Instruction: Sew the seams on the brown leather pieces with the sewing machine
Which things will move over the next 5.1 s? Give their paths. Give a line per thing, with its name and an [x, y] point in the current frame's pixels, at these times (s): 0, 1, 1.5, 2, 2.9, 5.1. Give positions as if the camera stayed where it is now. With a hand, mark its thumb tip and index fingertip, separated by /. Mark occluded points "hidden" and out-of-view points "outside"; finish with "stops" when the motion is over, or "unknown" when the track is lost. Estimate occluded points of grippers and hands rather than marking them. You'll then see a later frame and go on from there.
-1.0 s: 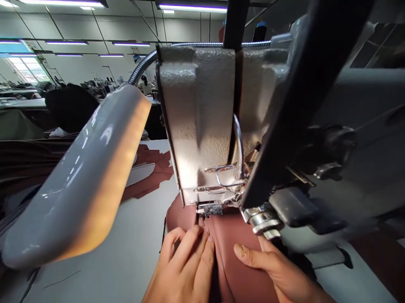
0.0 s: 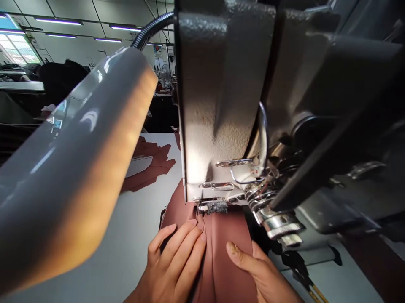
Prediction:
brown leather piece: [216, 248] [221, 250] [225, 251] [225, 252] [228, 245] [230, 220]
left hand: [189, 271]/[205, 243] [189, 267]/[204, 238] [192, 271]/[204, 243] [203, 254]/[207, 237] [198, 261]/[205, 241] [184, 230]/[203, 218]

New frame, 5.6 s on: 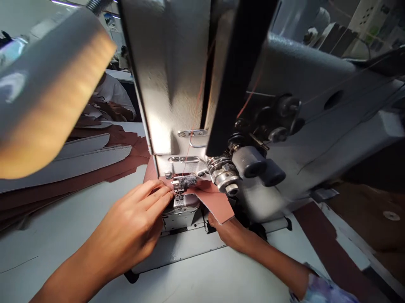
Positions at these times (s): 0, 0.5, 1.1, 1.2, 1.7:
brown leather piece: [201, 194] [185, 191] [173, 187] [172, 186] [171, 185]

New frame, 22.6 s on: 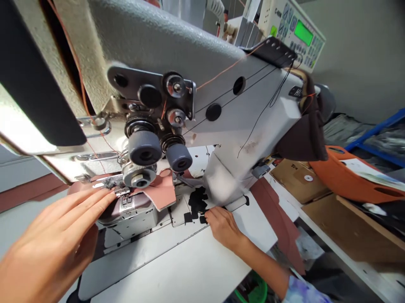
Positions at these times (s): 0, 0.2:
right hand: [210, 217]/[208, 220] [201, 217]/[200, 219]

